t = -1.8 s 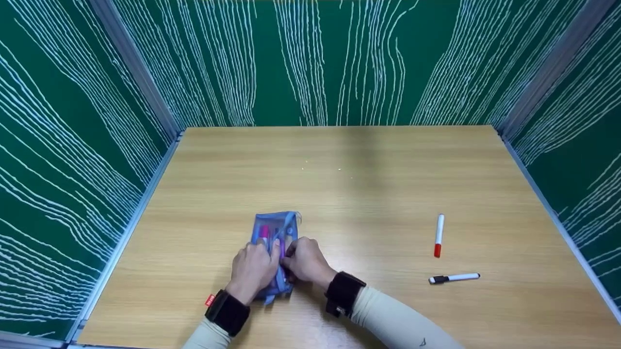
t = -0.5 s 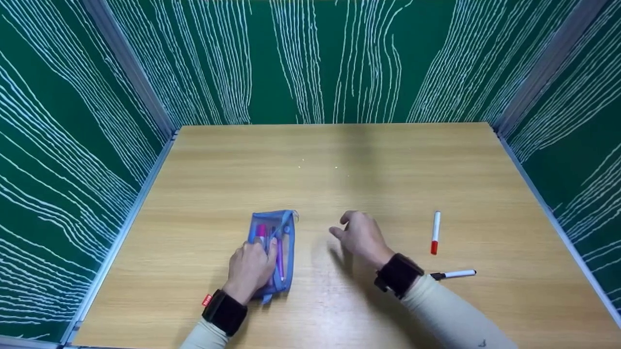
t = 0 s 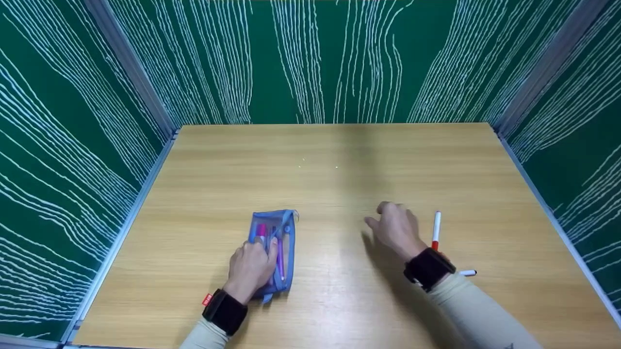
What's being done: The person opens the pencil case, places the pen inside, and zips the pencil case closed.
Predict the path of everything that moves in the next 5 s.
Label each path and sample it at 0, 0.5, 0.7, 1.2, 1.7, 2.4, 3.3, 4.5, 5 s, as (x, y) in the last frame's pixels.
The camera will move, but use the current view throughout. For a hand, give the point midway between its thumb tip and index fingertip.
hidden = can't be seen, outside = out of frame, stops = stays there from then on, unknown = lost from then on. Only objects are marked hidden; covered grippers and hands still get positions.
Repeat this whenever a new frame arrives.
white marker with red cap: (436, 233) (436, 233) (436, 233) (436, 233) (435, 232) (427, 229) (363, 234) (291, 251) (278, 252)
right hand: (384, 215) (429, 222) (441, 224) (453, 233) (450, 236) (443, 234) (375, 233) (302, 252) (291, 253)

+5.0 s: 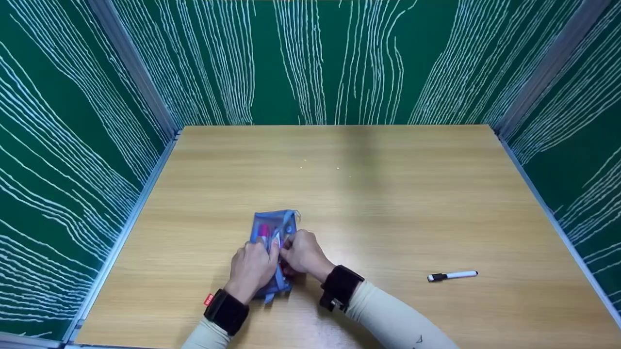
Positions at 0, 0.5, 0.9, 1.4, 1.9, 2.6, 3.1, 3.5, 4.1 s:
white marker with black cap: (452, 275) (452, 275) (452, 275) (452, 275) (452, 275) (452, 275) (445, 276) (445, 272) (405, 260)
right hand: (292, 253) (301, 250) (317, 245) (342, 240) (380, 239) (447, 262) (463, 272) (460, 268) (415, 261)

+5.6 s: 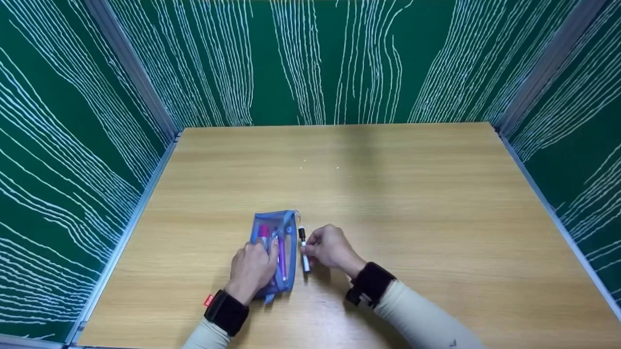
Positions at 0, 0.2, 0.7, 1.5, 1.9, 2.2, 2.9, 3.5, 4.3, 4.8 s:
white marker with black cap: (304, 250) (297, 251) (287, 254) (283, 256) (284, 255) (284, 255) hidden hidden hidden hidden
left hand: (283, 247) (283, 246) (282, 246) (283, 245) (284, 244) (285, 239) (286, 222) (294, 205) (300, 209) (302, 211)
right hand: (315, 250) (308, 251) (300, 256) (297, 257) (304, 250) (314, 243) (332, 237) (331, 233) (322, 228) (313, 216)

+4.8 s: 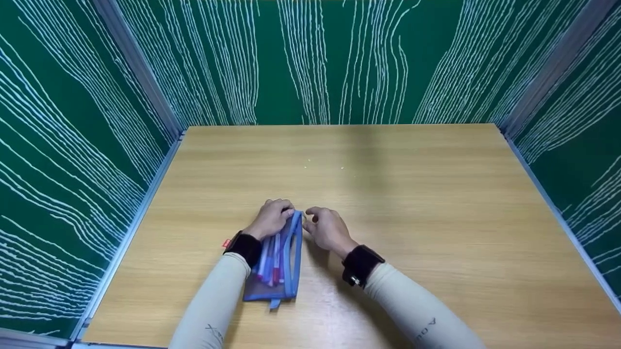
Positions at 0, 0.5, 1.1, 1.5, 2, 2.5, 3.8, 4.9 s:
right hand: (317, 216) (313, 214) (319, 214) (317, 218) (321, 224) (323, 231) (322, 240) (324, 251)

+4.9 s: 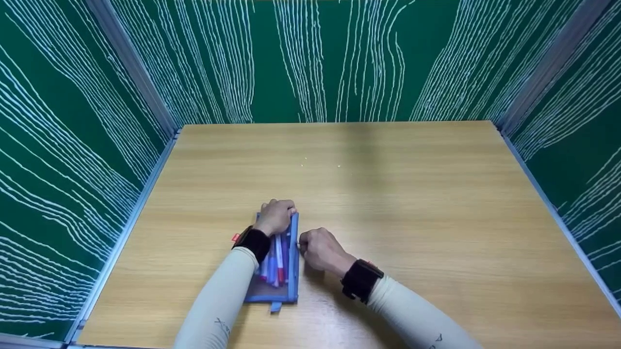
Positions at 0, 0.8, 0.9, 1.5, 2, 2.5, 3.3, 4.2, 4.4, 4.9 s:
right hand: (321, 250) (322, 259) (322, 260) (323, 266) (324, 272) (324, 278) (324, 290) (323, 299) (324, 299) (321, 291)

